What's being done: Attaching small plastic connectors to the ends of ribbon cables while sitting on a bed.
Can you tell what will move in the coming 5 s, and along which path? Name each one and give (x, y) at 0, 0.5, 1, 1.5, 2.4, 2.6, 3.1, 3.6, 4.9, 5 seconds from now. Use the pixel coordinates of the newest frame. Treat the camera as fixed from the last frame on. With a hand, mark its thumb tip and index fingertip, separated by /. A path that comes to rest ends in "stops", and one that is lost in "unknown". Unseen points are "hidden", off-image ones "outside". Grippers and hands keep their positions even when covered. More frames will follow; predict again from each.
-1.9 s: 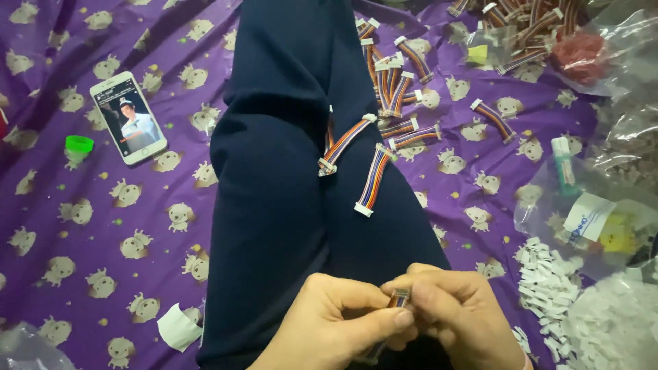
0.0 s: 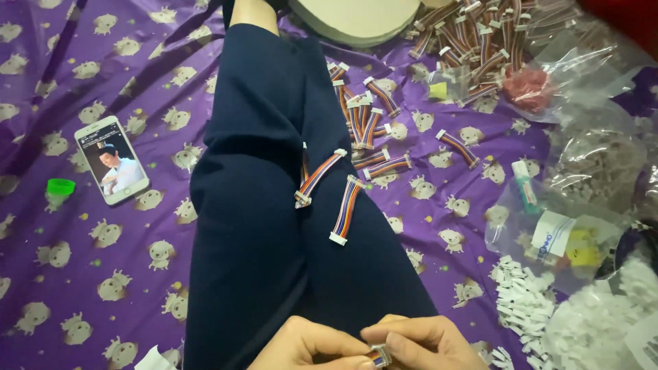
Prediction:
multicolored ribbon cable: (376, 359) (364, 354) (363, 356) (356, 348) (354, 342) (355, 341) (356, 336) (343, 344) (362, 333) (362, 328)
small white plastic connector: (379, 348) (384, 335) (381, 347) (374, 343) (371, 340) (371, 338) (371, 332) (373, 334) (377, 329) (374, 324)
left hand: (375, 361)/(391, 362) (368, 361)/outside (364, 362)/outside (363, 354)/(357, 368) (365, 352)/(353, 361) (363, 355)/(353, 349) (368, 343)/(363, 334) (355, 315)/(355, 338) (360, 329)/(351, 366) (361, 326)/(350, 365)
right hand: (385, 340)/(362, 335) (382, 343)/(377, 341) (383, 351)/(375, 351) (376, 346)/(364, 340) (371, 341)/(365, 336) (371, 340)/(364, 336) (370, 335)/(366, 330) (372, 336)/(365, 329) (376, 328)/(368, 324) (376, 327)/(368, 323)

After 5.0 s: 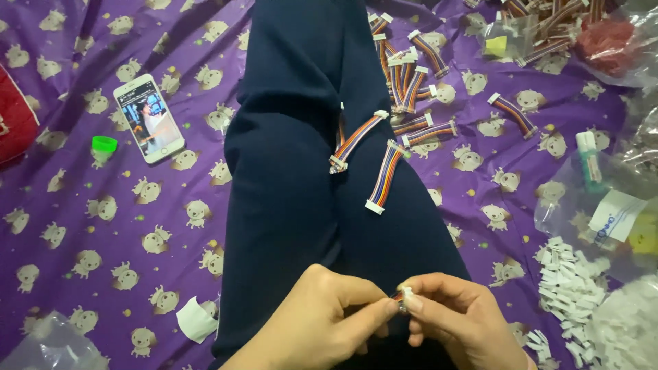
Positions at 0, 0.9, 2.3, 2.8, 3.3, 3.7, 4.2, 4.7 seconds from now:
multicolored ribbon cable: (395, 302) (393, 307) (402, 302) (390, 307) (386, 309) (377, 303) (382, 291) (382, 290)
small white plastic connector: (406, 298) (407, 304) (413, 292) (401, 301) (395, 305) (386, 301) (392, 293) (392, 291)
left hand: (397, 301)/(383, 338) (390, 300)/(392, 315) (401, 309)/(401, 314) (393, 305)/(369, 334) (388, 306)/(357, 331) (378, 307)/(361, 314) (377, 296)/(371, 298) (382, 294)/(378, 302)
right hand: (408, 302)/(399, 297) (407, 305)/(398, 300) (415, 297)/(406, 291) (401, 308)/(395, 303) (392, 307)/(388, 305) (386, 303)/(382, 300) (391, 296)/(387, 289) (390, 293)/(384, 288)

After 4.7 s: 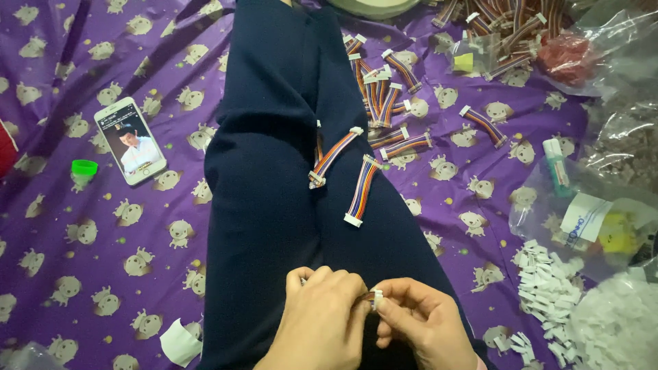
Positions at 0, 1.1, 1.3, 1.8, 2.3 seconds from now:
multicolored ribbon cable: (368, 299) (349, 134) (388, 101) (393, 67) hidden
small white plastic connector: (377, 299) (371, 124) (415, 96) (415, 62) hidden
multicolored ribbon cable: (334, 153) (340, 115) hidden hidden hidden
small pile of ribbon cables: (382, 103) (382, 103) (382, 103) (394, 98) (377, 74)
left hand: (367, 302)/(364, 311) (335, 145)/(345, 134) (371, 105)/(378, 99) (398, 107)/(392, 83) (366, 90)/(368, 84)
right hand: (376, 301)/(371, 297) (417, 212)/(404, 203) (470, 152)/(476, 135) (381, 157)/(421, 94) (399, 100)/(404, 66)

